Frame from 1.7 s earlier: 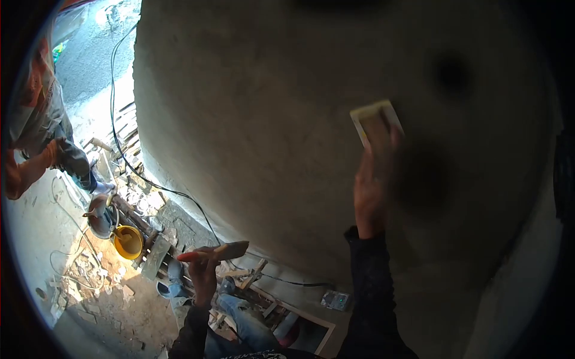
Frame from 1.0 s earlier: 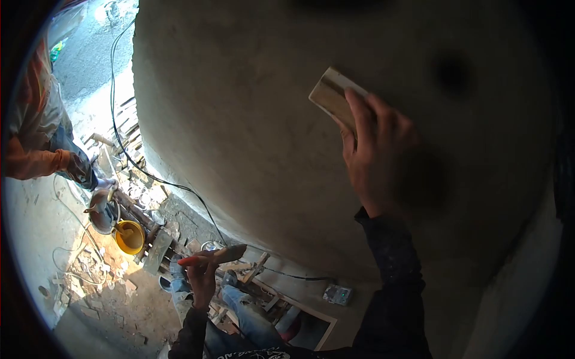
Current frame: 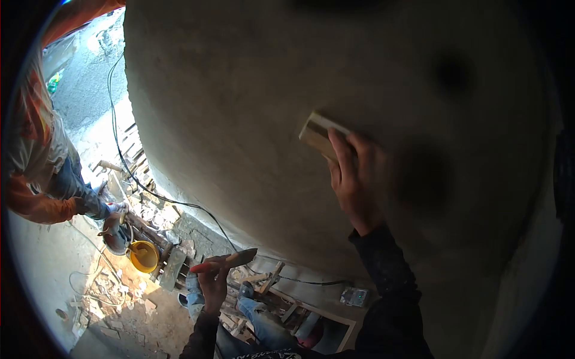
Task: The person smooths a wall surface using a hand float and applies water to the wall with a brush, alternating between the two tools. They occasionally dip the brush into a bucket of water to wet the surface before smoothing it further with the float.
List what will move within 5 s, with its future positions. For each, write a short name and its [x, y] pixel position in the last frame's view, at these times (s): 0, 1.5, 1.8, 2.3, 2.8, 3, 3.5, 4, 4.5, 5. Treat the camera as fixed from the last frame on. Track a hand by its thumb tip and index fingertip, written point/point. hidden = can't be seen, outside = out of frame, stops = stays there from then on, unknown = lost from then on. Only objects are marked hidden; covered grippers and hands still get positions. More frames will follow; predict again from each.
small rectangular hand float: [327, 137] [274, 101] [280, 89] [357, 131] [290, 283] [277, 305] [340, 259] [352, 192] [330, 233] [311, 264]
paintbrush with orange-tipped wooden handle: [226, 262] [206, 253] [205, 260] [204, 260] [224, 231] [271, 226] [282, 178] [233, 275] [220, 259] [260, 270]
left hand: [226, 263]/[222, 258] [205, 253]/[202, 249] [207, 262]/[202, 258] [207, 261]/[202, 258] [227, 234]/[226, 233] [273, 232]/[274, 229] [294, 184]/[292, 178] [231, 275]/[228, 269] [223, 260]/[220, 256] [272, 263]/[273, 256]
right hand: [340, 158]/[345, 132] [283, 140]/[295, 121] [298, 122]/[318, 102] [330, 133]/[352, 119] [287, 278]/[293, 274] [282, 302]/[277, 300] [340, 260]/[348, 255] [337, 189]/[353, 190] [334, 182]/[363, 174] [320, 264]/[312, 257]

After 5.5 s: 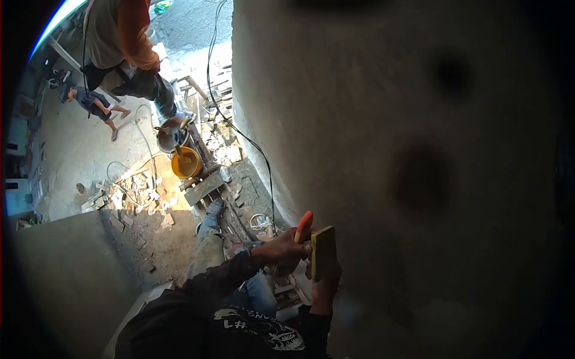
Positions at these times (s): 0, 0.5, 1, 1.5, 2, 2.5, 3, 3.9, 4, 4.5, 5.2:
small rectangular hand float: [323, 252] [314, 210] [295, 151] [338, 142] [325, 106] [310, 69] [327, 142] [368, 146] [332, 107] [417, 127] [402, 97]
paintbrush with orange-tipped wooden handle: [297, 239] [302, 258] [359, 122] [325, 291] [332, 305] [322, 303] [322, 292] [328, 289] [330, 289] [442, 259] [339, 305]
left hand: [312, 244]/[321, 237] [293, 199]/[303, 187] [289, 146]/[293, 141] [341, 134]/[328, 125] [339, 103]/[322, 97] [326, 79]/[310, 77] [333, 131]/[320, 124] [362, 142]/[346, 123] [350, 113]/[328, 98] [404, 153]/[391, 128] [424, 123]/[402, 95]
right hand: [316, 252]/[313, 245] [303, 267]/[308, 256] [351, 122]/[360, 111] [322, 284]/[328, 279] [326, 298]/[333, 292] [317, 297]/[323, 292] [321, 289]/[326, 283] [328, 286]/[331, 280] [331, 287]/[335, 280] [441, 257]/[457, 242] [339, 302]/[344, 296]

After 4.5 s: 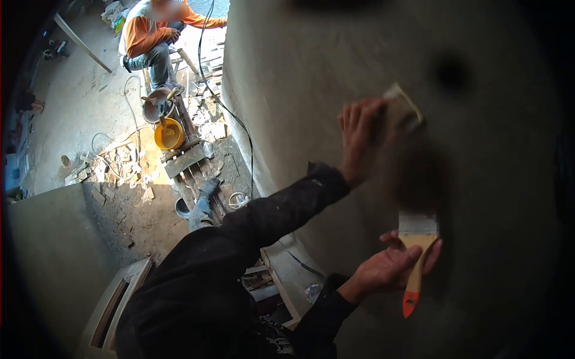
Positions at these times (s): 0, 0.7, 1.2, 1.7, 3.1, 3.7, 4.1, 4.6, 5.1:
small rectangular hand float: [401, 109] [386, 75] [395, 93] [410, 129] [348, 143] [392, 145] [401, 180] [368, 147] [397, 164]
paintbrush with orange-tipped wooden handle: [417, 247] [309, 288] [301, 289] [298, 286] [328, 294] [428, 289] [326, 304] stops
left hand: [385, 133]/[373, 106] [408, 103]/[386, 73] [414, 104]/[396, 74] [401, 128]/[393, 97] [363, 160]/[348, 143] [394, 166]/[375, 146] [394, 192]/[387, 173] [378, 171]/[361, 150] [396, 164]/[386, 140]
right hand: [416, 244]/[434, 231] [309, 284]/[315, 280] [300, 287]/[306, 281] [297, 285]/[302, 279] [328, 292]/[334, 288] [413, 290]/[425, 290] [325, 301]/[331, 297] stops

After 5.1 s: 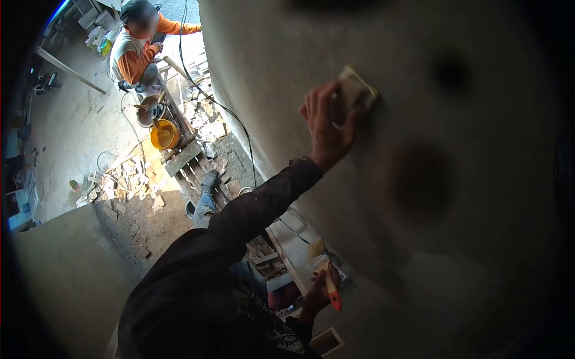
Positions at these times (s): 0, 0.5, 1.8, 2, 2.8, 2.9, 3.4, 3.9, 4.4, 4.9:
small rectangular hand float: [358, 92] [384, 65] [323, 40] [328, 47] [343, 72] [342, 73] [340, 77] [304, 115] hidden hidden
paintbrush with orange-tipped wooden handle: [325, 271] [385, 250] [329, 262] [325, 261] [370, 242] [356, 242] [315, 264] [320, 265] [315, 264] [327, 268]
left hand: [358, 92]/[337, 68] [371, 96]/[354, 66] [361, 61]/[337, 39] [385, 136]/[381, 113] [343, 104]/[330, 87] [357, 136]/[350, 119] [347, 104]/[324, 85] [324, 117]/[304, 105] [333, 126]/[318, 109] [325, 108]/[304, 94]
right hand: [322, 270]/[330, 264] [380, 254]/[396, 247] [325, 262]/[335, 255] [325, 261]/[332, 254] [362, 221]/[370, 220] [350, 245]/[359, 243] [311, 264]/[318, 260] [317, 264]/[323, 259] [314, 264]/[320, 259] [325, 266]/[332, 263]

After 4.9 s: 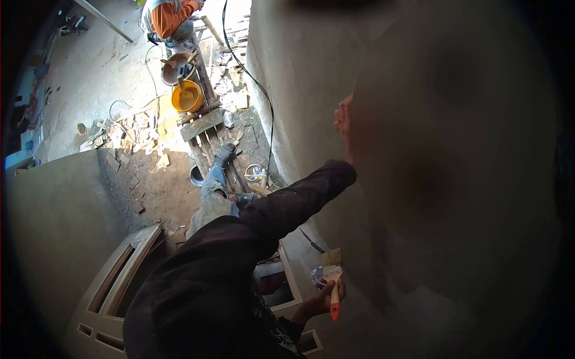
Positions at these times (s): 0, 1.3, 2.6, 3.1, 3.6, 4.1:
small rectangular hand float: hidden hidden [354, 31] [369, 134] [301, 155] [228, 151]
paintbrush with orange-tipped wooden handle: [333, 281] [380, 156] [293, 227] [309, 250] [303, 231] [207, 95]
left hand: [383, 125]/[368, 103] [327, 12]/[313, 12] [360, 50]/[346, 33] [371, 133]/[360, 112] [297, 161]/[297, 145] [224, 148]/[223, 151]
right hand: [333, 279]/[339, 276] [367, 119]/[378, 112] [293, 227]/[300, 224] [309, 249]/[314, 246] [300, 228]/[304, 223] [207, 97]/[207, 92]

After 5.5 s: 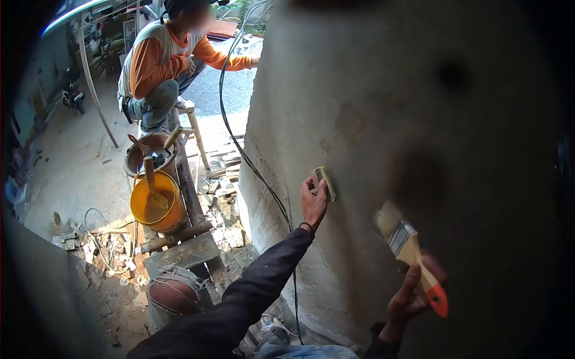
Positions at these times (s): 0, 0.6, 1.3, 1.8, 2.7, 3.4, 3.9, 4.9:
small rectangular hand float: [324, 184] [409, 67] [392, 112] [373, 68] [383, 63] [371, 59] [430, 67] [432, 67]
paintbrush with orange-tipped wooden handle: [411, 252] [352, 309] [358, 308] [350, 310] [455, 247] [541, 194] [548, 230] [523, 219]
left hand: [321, 176]/[313, 175] [396, 84]/[375, 68] [394, 100]/[381, 76] [377, 89]/[360, 72] [396, 83]/[381, 61] [382, 60]/[364, 40] [420, 70]/[407, 42] [439, 61]/[425, 32]
right hand: [413, 263]/[421, 255] [361, 307]/[362, 306] [365, 309]/[366, 308] [360, 310]/[360, 308] [463, 254]/[464, 247] [551, 212]/[548, 207] unknown

